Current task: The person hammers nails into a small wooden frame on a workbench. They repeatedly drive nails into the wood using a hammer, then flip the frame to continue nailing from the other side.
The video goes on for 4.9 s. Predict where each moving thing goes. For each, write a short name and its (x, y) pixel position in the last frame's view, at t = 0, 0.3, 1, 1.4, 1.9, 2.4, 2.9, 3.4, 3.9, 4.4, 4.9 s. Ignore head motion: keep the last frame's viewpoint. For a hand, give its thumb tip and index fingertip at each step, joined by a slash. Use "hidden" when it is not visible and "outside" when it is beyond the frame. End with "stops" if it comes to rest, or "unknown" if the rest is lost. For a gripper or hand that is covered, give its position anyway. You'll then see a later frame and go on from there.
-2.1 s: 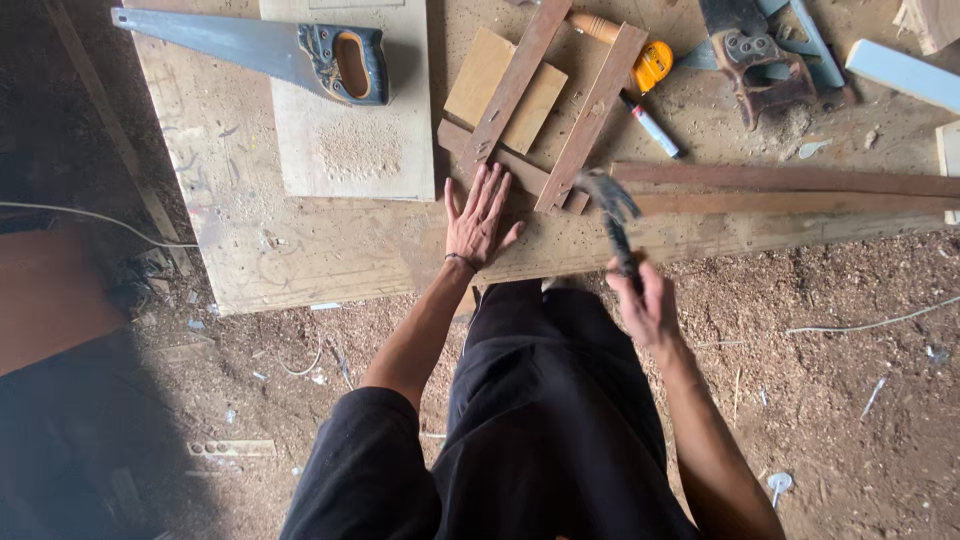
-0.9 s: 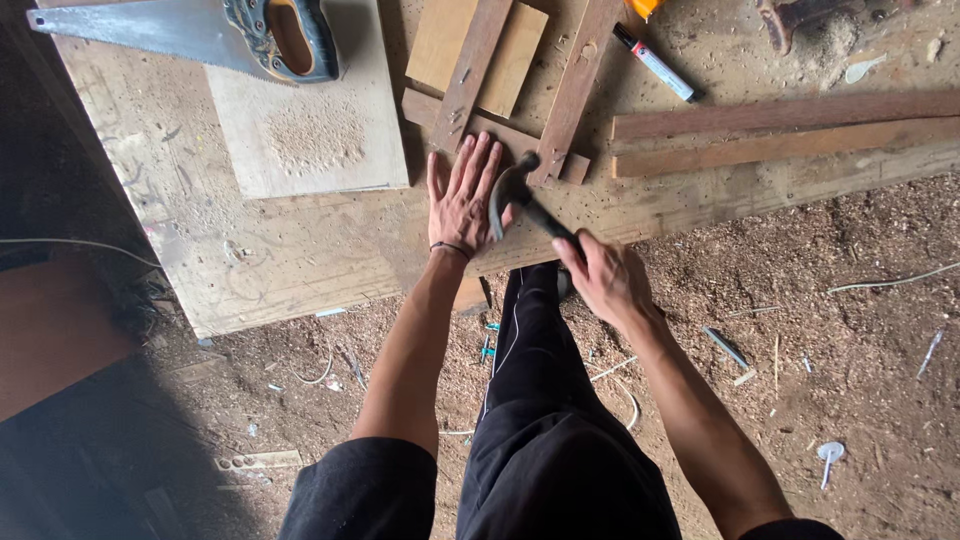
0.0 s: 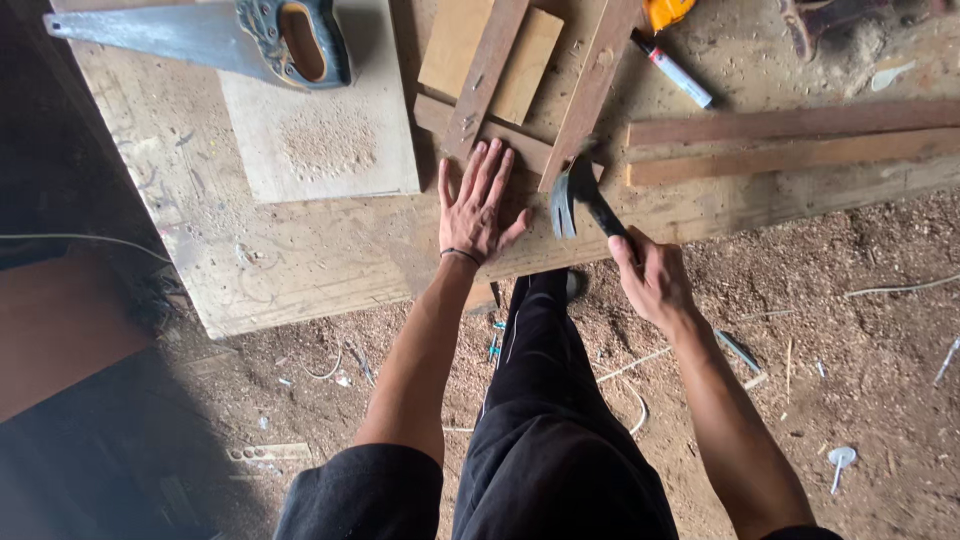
claw hammer with black handle: (594, 206) (566, 215) (611, 176) (572, 216) (525, 241) (560, 230) (568, 214) (558, 234) (625, 234) (636, 186) (640, 182)
left hand: (528, 215)/(508, 147) (533, 218)/(507, 148) (537, 214)/(510, 148) (541, 219)/(513, 148) (536, 214)/(515, 143) (532, 227)/(515, 151) (526, 239)/(511, 157) (533, 197)/(518, 141) (541, 218)/(513, 147) stops
right hand: (615, 240)/(617, 254) (591, 249)/(601, 265) (626, 221)/(629, 246) (588, 261)/(597, 275) (568, 269)/(577, 277) (581, 258)/(589, 275) (594, 251)/(596, 269) (585, 265)/(585, 259) (612, 260)/(623, 244) (638, 209)/(656, 217) (636, 203)/(654, 206)

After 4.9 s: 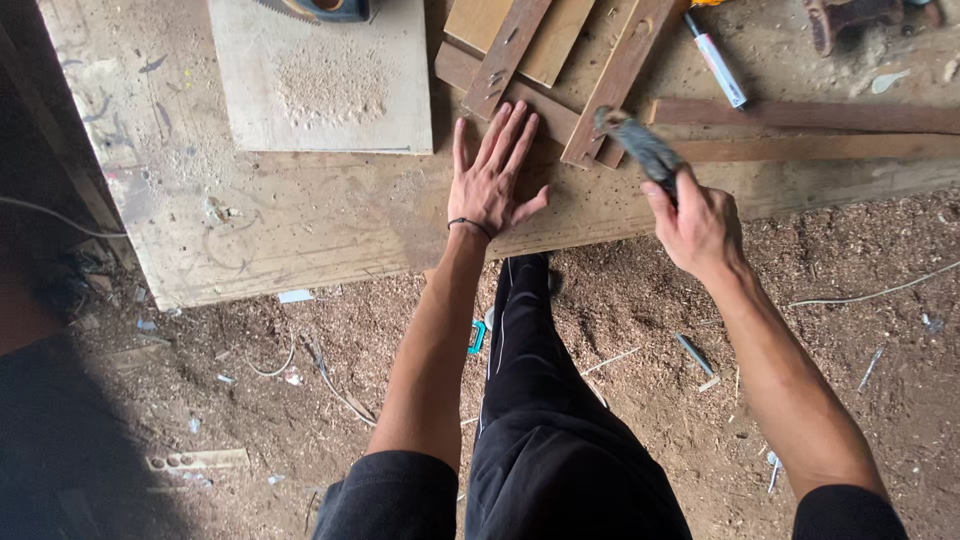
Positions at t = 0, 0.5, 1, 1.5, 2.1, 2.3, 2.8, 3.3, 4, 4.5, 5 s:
claw hammer with black handle: (654, 162) (664, 148) (698, 161) (667, 153) (659, 125) (656, 145) (685, 123) (651, 160) (648, 208) (615, 223) (618, 233)
small wooden frame of slats and plywood: (533, 63) (536, 50) (541, 47) (543, 50) (539, 46) (543, 42) (544, 43) (547, 44) (539, 48) stops
left hand: (557, 194)/(533, 114) (558, 192)/(533, 113) (558, 193)/(534, 111) (556, 196)/(536, 112) (555, 192)/(533, 110) (557, 191)/(534, 108) (558, 193)/(536, 111) (560, 194)/(538, 109) (560, 195)/(534, 110) (534, 174)/(537, 109) (534, 176)/(535, 113)
right hand: (650, 182)/(664, 188) (667, 174)/(677, 175) (691, 186)/(704, 189) (666, 179)/(678, 178) (662, 152)/(673, 167) (666, 160)/(674, 174) (674, 150)/(680, 157) (665, 180)/(670, 190) (648, 229)/(648, 240) (606, 236)/(618, 229) (614, 244)/(627, 237)

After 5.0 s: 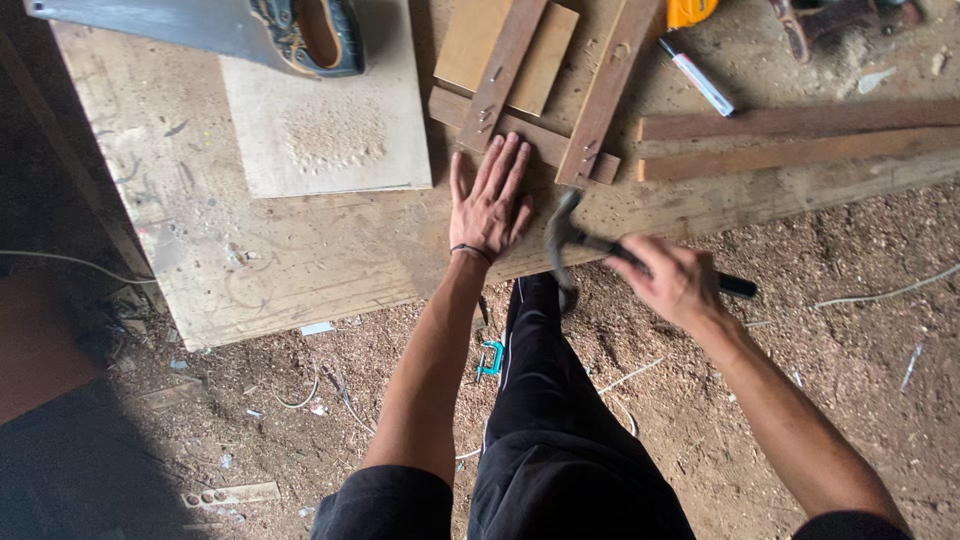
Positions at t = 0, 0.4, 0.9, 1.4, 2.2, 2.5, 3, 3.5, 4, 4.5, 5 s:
claw hammer with black handle: (617, 251) (597, 267) (624, 262) (620, 252) (622, 254) (655, 216) (621, 252) (630, 224) (637, 235) (645, 193) (662, 228)
small wooden frame of slats and plywood: (521, 84) (516, 84) (517, 84) (510, 84) (510, 79) (508, 76) (509, 80) (501, 86) (497, 85) (495, 79) (496, 75)
right hand: (614, 261)/(626, 253) (595, 276)/(597, 254) (619, 268)/(633, 266) (603, 267)/(626, 260) (601, 255)/(623, 248) (636, 225)/(662, 228) (597, 252)/(616, 245) (611, 231)/(631, 225) (622, 241)/(632, 232) (628, 201)/(646, 208) (652, 233)/(659, 225)

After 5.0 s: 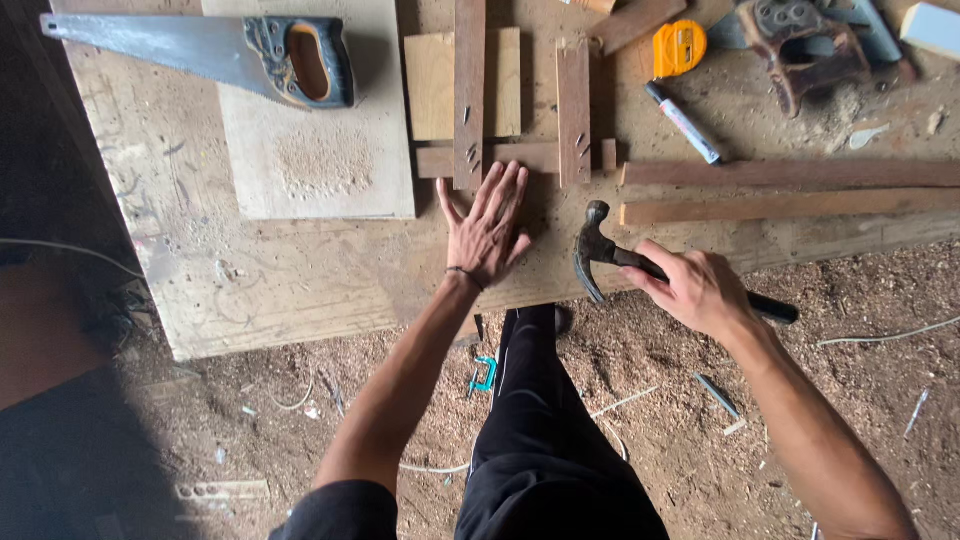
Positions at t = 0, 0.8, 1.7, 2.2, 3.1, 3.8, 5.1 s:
claw hammer with black handle: (645, 266) (644, 219) (647, 206) (645, 243) (674, 208) (663, 222) (655, 209)
left hand: (532, 236)/(522, 170) (552, 209)/(531, 153) (550, 207)/(530, 151) (556, 207)/(532, 149) (561, 206)/(536, 150) stops
right hand: (634, 271)/(644, 261) (628, 230)/(641, 217) (628, 220)/(642, 216) (643, 244)/(646, 256) (659, 210)/(680, 208) (652, 232)/(639, 216) (645, 204)/(626, 234)

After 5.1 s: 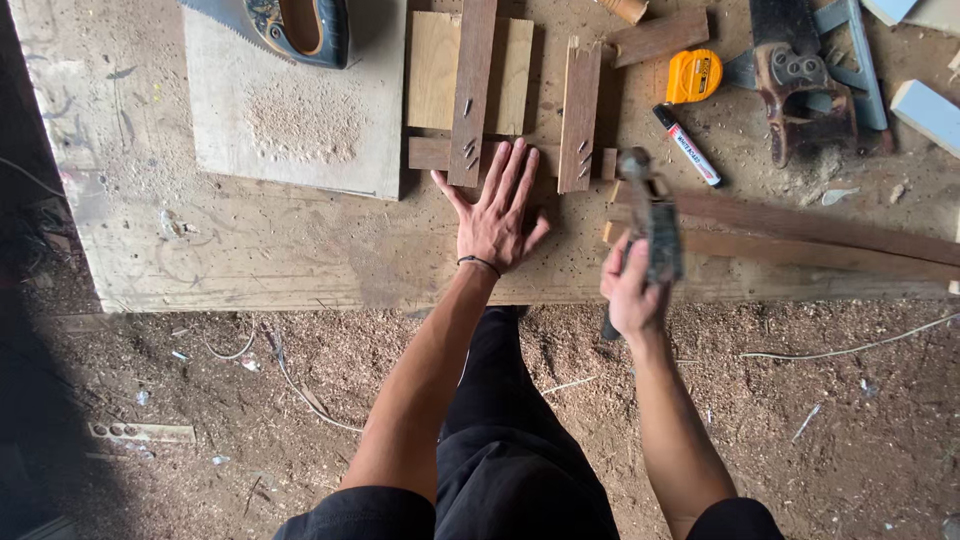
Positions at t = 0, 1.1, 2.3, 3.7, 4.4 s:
claw hammer with black handle: (642, 240) (655, 206) (608, 213) (621, 204) (712, 266)
left hand: (552, 216)/(532, 151) (554, 215)/(535, 149) (552, 214)/(530, 145) (541, 194)/(540, 137) (553, 182)/(550, 142)
right hand: (634, 236)/(608, 257) (662, 206)/(626, 240) (615, 171)/(602, 219) (622, 151)/(613, 200) (729, 233)/(689, 272)

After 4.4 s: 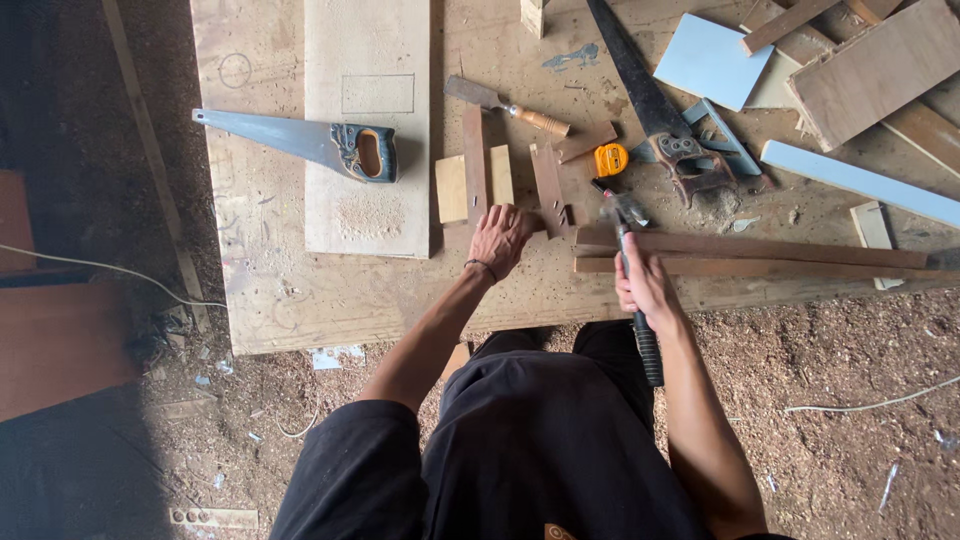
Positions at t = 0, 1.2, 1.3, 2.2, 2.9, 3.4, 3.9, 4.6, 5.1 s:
claw hammer with black handle: (630, 262) (613, 272) (609, 272) (562, 230) (559, 234) (624, 235) (639, 245) (627, 240) (631, 261)
small wooden frame of slats and plywood: (489, 189) (473, 233) (472, 233) (457, 216) (506, 223) (557, 218) (567, 227) (563, 226) (570, 233)
left hand: (528, 235)/(522, 209) (419, 221)/(437, 216) (431, 222)/(444, 219) (457, 225)/(443, 191) (525, 243)/(505, 202) (583, 240)/(558, 204) (588, 243)/(569, 213) (587, 236)/(569, 212) (591, 246)/(572, 220)
right hand: (631, 237)/(619, 272) (591, 252)/(606, 273) (587, 255)/(603, 275) (554, 241)/(553, 240) (548, 247)/(564, 202) (612, 248)/(625, 203) (625, 260)/(642, 216) (614, 250)/(625, 204) (620, 276)/(633, 227)

